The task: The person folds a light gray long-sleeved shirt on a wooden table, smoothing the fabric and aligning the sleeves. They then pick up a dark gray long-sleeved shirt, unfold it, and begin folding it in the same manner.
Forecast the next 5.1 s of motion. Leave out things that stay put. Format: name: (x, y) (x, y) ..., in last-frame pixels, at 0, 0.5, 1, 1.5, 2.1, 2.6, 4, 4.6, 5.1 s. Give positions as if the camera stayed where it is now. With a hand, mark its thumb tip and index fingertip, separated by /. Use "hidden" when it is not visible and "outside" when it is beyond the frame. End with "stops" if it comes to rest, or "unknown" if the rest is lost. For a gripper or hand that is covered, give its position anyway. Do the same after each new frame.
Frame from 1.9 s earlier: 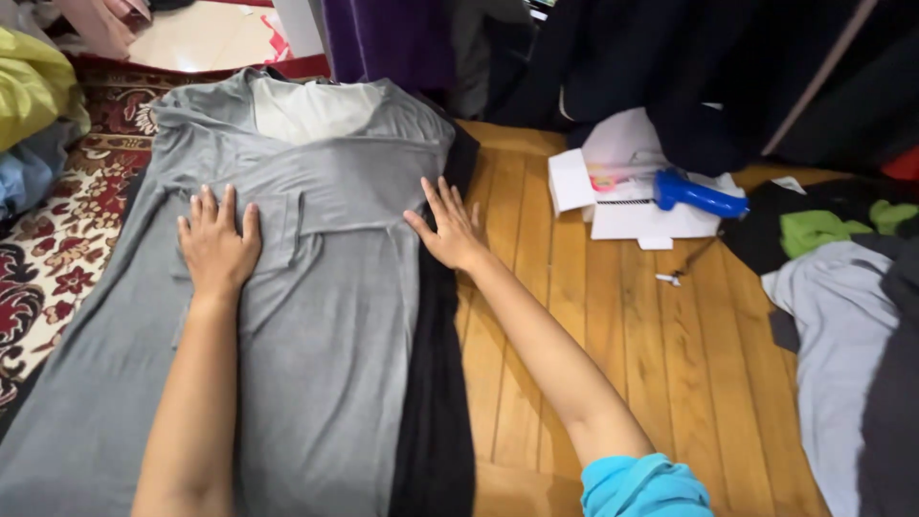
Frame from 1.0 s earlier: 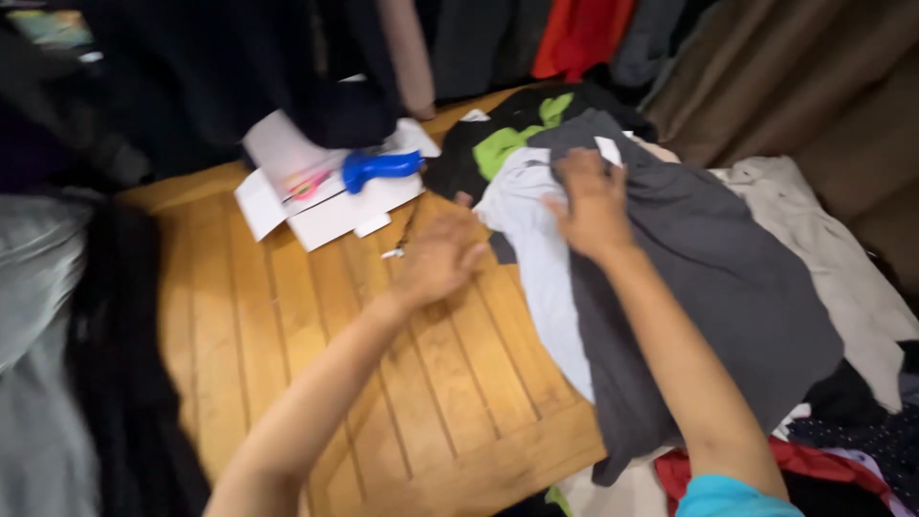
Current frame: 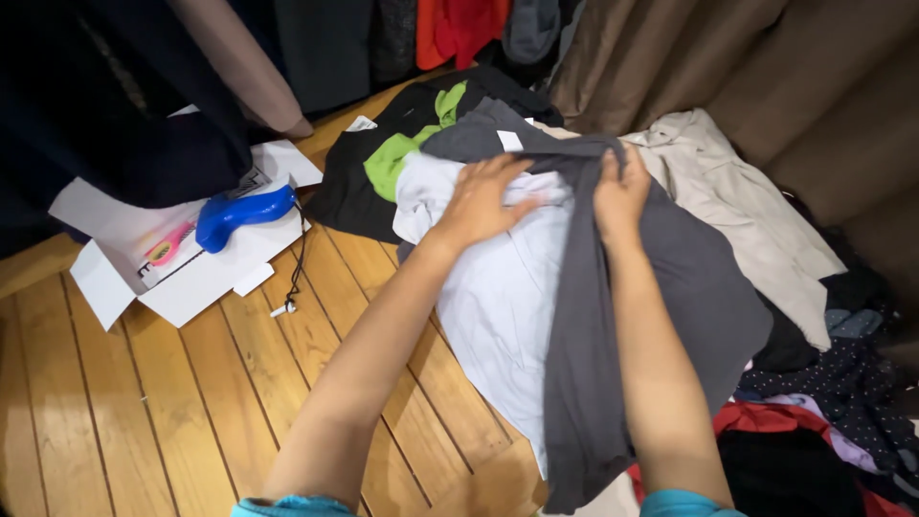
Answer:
dark gray long-sleeved shirt: (646, 294) (609, 302) (584, 244) (569, 262) (570, 255) (575, 249) (536, 204) (502, 221) (543, 203)
pale lavender garment: (500, 294) (490, 242) (486, 264) (473, 328) stops
left hand: (541, 201)/(531, 160) (462, 130)/(472, 110) (510, 168)/(482, 119) (458, 152)/(442, 182) (442, 106)/(441, 102) (428, 141)/(433, 152) (406, 13)/(417, 9) (315, 14)/(325, 13) (431, 151)/(416, 140)
right hand: (611, 150)/(604, 142) (629, 96)/(630, 83) outside (475, 246)/(460, 226) (585, 142)/(592, 140) (568, 164)/(564, 160) (583, 76)/(589, 37) (500, 143)/(505, 126) outside

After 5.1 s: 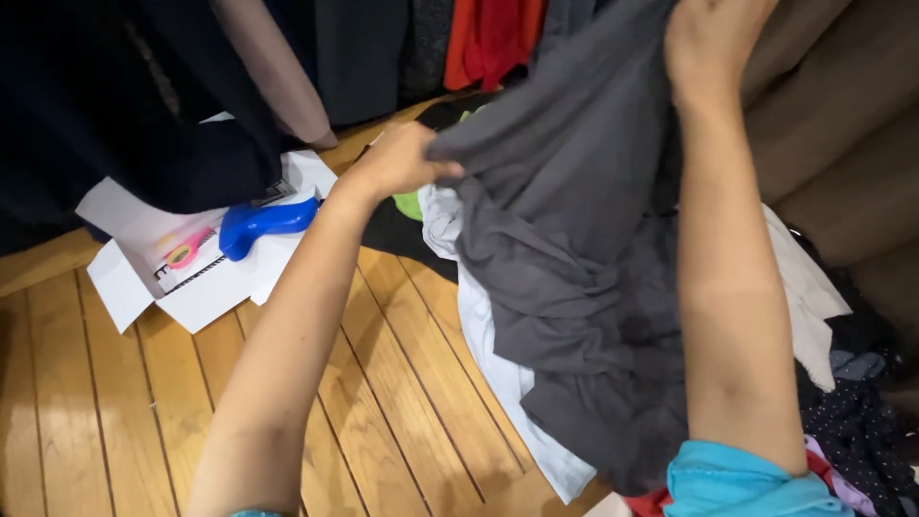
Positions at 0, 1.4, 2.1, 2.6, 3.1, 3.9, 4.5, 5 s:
dark gray long-sleeved shirt: (582, 237) (571, 253) (241, 415) outside (249, 503) (261, 465) (247, 479) (240, 492)
left hand: (461, 174)/(445, 161) (448, 208)/(440, 185) (31, 433)/(54, 392) outside outside/(25, 514) (77, 453)/(59, 433) (94, 452)/(94, 416) (92, 432)/(74, 423)
right hand: (670, 3)/(671, 18) (659, 41)/(639, 28) (325, 246)/(309, 236) (184, 358)/(172, 347) (383, 394)/(387, 365) (326, 364)/(322, 349) (193, 370)/(167, 347) (166, 400)/(155, 367)

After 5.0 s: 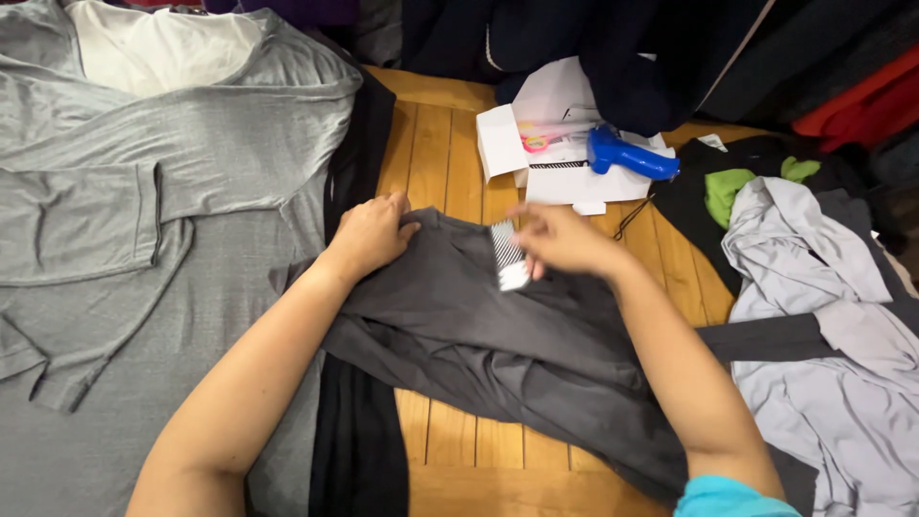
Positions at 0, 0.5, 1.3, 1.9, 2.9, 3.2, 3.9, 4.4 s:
dark gray long-sleeved shirt: (503, 337) (521, 336) (524, 301) (526, 308) (536, 276) (541, 286) (555, 273) (529, 267)
left hand: (415, 229)/(404, 215) (413, 222)/(397, 207) (405, 268)/(394, 233) (412, 306)/(380, 304) (391, 189)/(378, 173) (451, 257)/(401, 263) (413, 165)/(404, 144) (432, 286)/(405, 257)
right hand: (524, 241)/(512, 212) (613, 283)/(615, 270) (642, 290)/(653, 265) (628, 301)/(640, 312) (661, 193)/(681, 176) (666, 273)/(665, 257) (746, 193)/(754, 193) (635, 274)/(647, 257)

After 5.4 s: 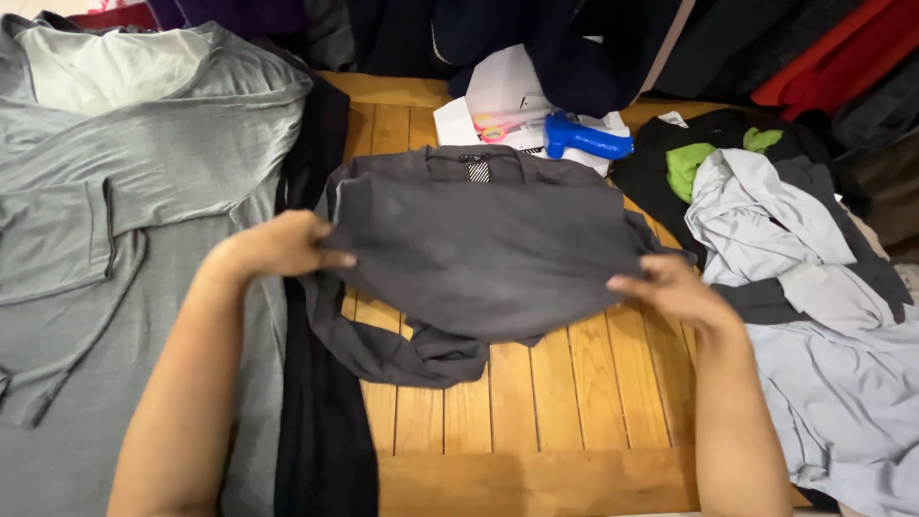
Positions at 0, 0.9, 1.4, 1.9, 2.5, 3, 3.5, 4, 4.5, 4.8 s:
dark gray long-sleeved shirt: (488, 258) (508, 241) (512, 347) (516, 321) (494, 277) (490, 279) (443, 325) (235, 318) (108, 254) (147, 254)
left hand: (354, 268)/(333, 264) (380, 217)/(381, 165) (338, 423)/(380, 346) (405, 290)/(413, 239) (391, 211)/(348, 166) (403, 222)/(396, 203) (316, 238)/(317, 201) outside outside outside
right hand: (620, 287)/(624, 282) (654, 246)/(690, 196) (675, 402)/(679, 328) (632, 312)/(646, 266) (578, 229)/(596, 193) (566, 242)/(578, 222) (537, 291)/(543, 282) (432, 229)/(425, 198) (220, 177)/(203, 130) (184, 149)/(220, 174)

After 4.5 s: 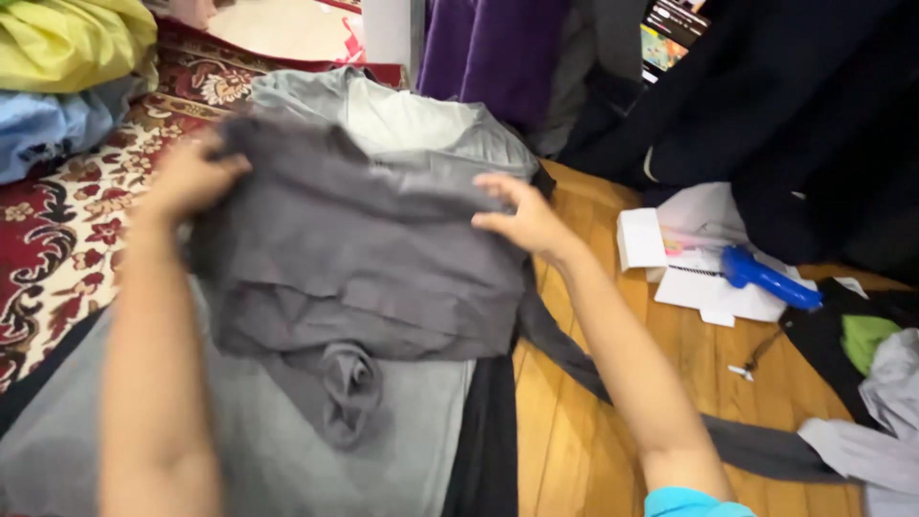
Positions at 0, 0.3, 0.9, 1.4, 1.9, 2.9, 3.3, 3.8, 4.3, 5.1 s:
dark gray long-sleeved shirt: (366, 251) (382, 258) (383, 162) (391, 187) (377, 182) (364, 172) (371, 169) (350, 156) (362, 158) (377, 215)
left hand: (246, 165)/(236, 147) (293, 175)/(269, 184) (239, 2)/outside (355, 109)/(333, 100) (317, 189)/(291, 163) (199, 187)/(202, 179) (271, 176)/(275, 124) (155, 64)/(169, 53) (168, 102)/(163, 90) (212, 196)/(217, 199)
right hand: (475, 221)/(474, 183) (456, 193)/(469, 217) (494, 93)/(497, 66) (432, 143)/(444, 128) (443, 154)/(451, 136) (431, 206)/(437, 182) (447, 216)/(439, 181) (422, 205)/(445, 168) (496, 179)/(481, 150) (431, 346)/(413, 308)

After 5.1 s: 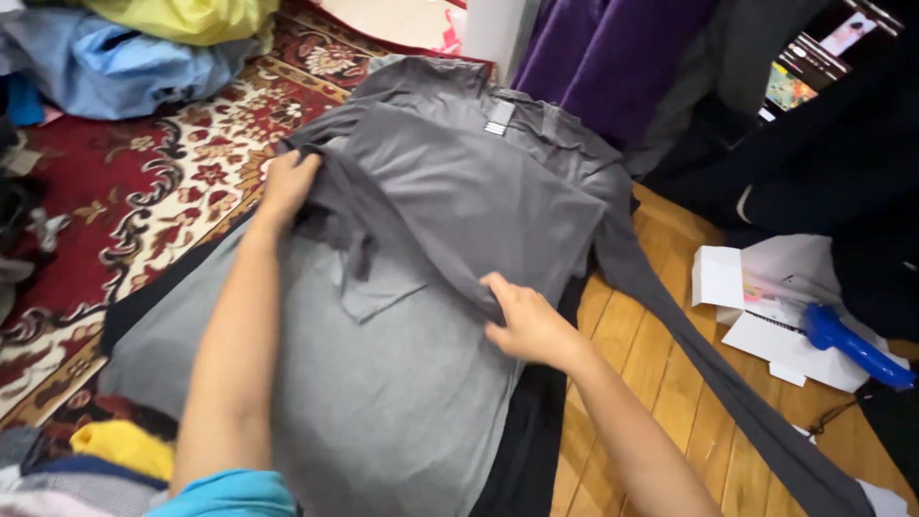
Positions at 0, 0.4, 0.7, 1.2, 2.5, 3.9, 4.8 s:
dark gray long-sleeved shirt: (459, 201) (375, 302) (375, 326) (420, 289) (461, 239) (428, 258) (410, 252)
left hand: (315, 157)/(318, 160) (52, 222)/(84, 213) (85, 391)/(133, 400) (362, 180)/(345, 183) (466, 62)/(463, 62) (281, 164)/(249, 165) (379, 117)/(396, 69)
right hand: (491, 332)/(481, 293) (468, 455)/(427, 437) outside (523, 258)/(525, 249) (596, 109)/(592, 108) (540, 150)/(543, 142) (378, 99)/(344, 106)

